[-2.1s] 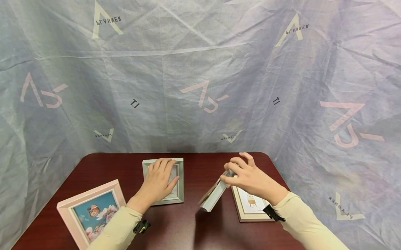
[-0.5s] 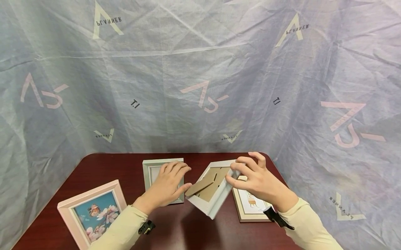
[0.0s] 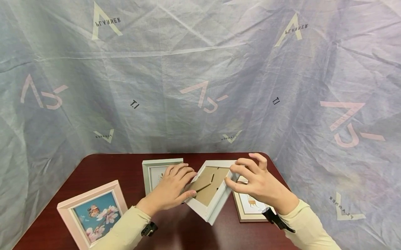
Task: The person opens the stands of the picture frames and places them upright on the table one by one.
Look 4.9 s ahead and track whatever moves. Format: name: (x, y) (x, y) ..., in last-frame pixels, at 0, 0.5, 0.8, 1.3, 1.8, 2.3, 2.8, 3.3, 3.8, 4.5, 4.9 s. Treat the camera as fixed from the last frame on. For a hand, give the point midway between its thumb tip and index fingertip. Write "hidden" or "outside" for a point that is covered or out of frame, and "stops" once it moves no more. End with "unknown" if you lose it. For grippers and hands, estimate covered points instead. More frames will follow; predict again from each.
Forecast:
silver picture frame: (212, 190) (211, 191) (210, 192) (211, 194) (210, 195) (210, 196) (210, 197) (210, 197) (211, 196) (216, 196) (214, 198)
left hand: (197, 183) (196, 186) (196, 186) (196, 187) (194, 187) (192, 186) (191, 187) (192, 187) (191, 184) (186, 179) (183, 177)
right hand: (235, 178) (235, 181) (234, 181) (233, 182) (232, 183) (231, 184) (231, 184) (230, 184) (230, 184) (228, 176) (223, 174)

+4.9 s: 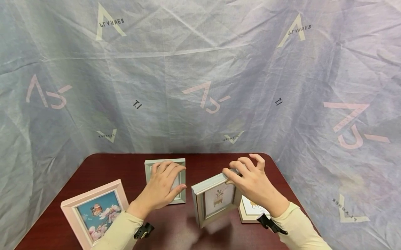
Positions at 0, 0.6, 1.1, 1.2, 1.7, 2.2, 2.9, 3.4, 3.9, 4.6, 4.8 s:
silver picture frame: (217, 199) (218, 198) (216, 197) (216, 197) (215, 196) (213, 196) (210, 195) stops
left hand: (186, 177) (185, 179) (192, 179) (194, 181) (195, 182) (194, 180) stops
right hand: (226, 175) (225, 173) (225, 170) (224, 170) (223, 171) (220, 171) (215, 173) stops

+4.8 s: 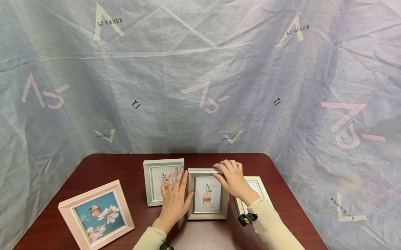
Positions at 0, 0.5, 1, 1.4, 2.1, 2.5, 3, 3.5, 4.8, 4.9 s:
cream picture frame: (253, 199) (253, 199) (253, 199) (253, 199) (253, 199) (252, 198) (255, 195) (260, 182) (260, 159) (258, 159)
left hand: (191, 182) (193, 181) (203, 190) (211, 204) (219, 228) (222, 233) (222, 227) (219, 211) (202, 178) (200, 178)
right hand: (214, 171) (226, 164) (246, 162) (258, 174) (263, 188) (263, 188) (267, 183) (272, 168) (270, 144) (268, 144)

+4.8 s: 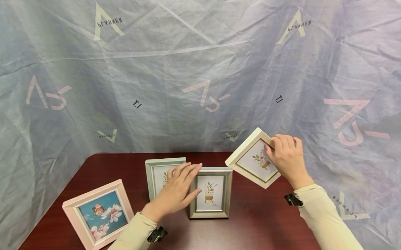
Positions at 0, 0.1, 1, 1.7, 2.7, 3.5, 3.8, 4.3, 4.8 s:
cream picture frame: (259, 158) (256, 158) (233, 183) (231, 202) (231, 211) (228, 200) (223, 191) (217, 184) (212, 191)
left hand: (203, 177) (202, 177) (189, 173) (190, 176) (185, 167) (193, 173) stops
right hand: (272, 142) (269, 143) (237, 167) (231, 184) (221, 199) (228, 201) (232, 192) (234, 192) (229, 204)

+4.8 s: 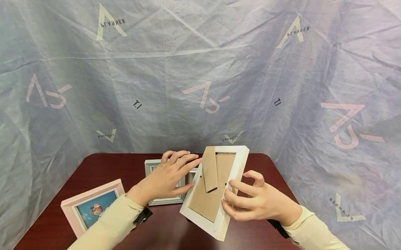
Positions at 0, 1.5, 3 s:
cream picture frame: (214, 190) (206, 198) (208, 196)
right hand: (229, 203) (223, 209) (223, 204)

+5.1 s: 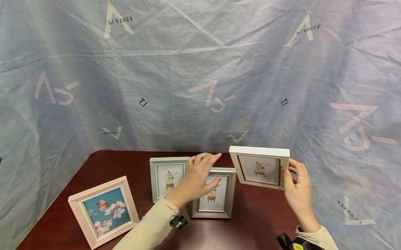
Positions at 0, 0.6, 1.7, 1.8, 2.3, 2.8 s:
cream picture frame: (259, 168) (269, 182) (270, 210) (269, 212) (266, 217) (266, 217)
left hand: (221, 167) (242, 175) (247, 199) (247, 200) (243, 201) (242, 201)
right hand: (286, 164) (294, 179) (300, 208) (299, 210) (294, 215) (293, 213)

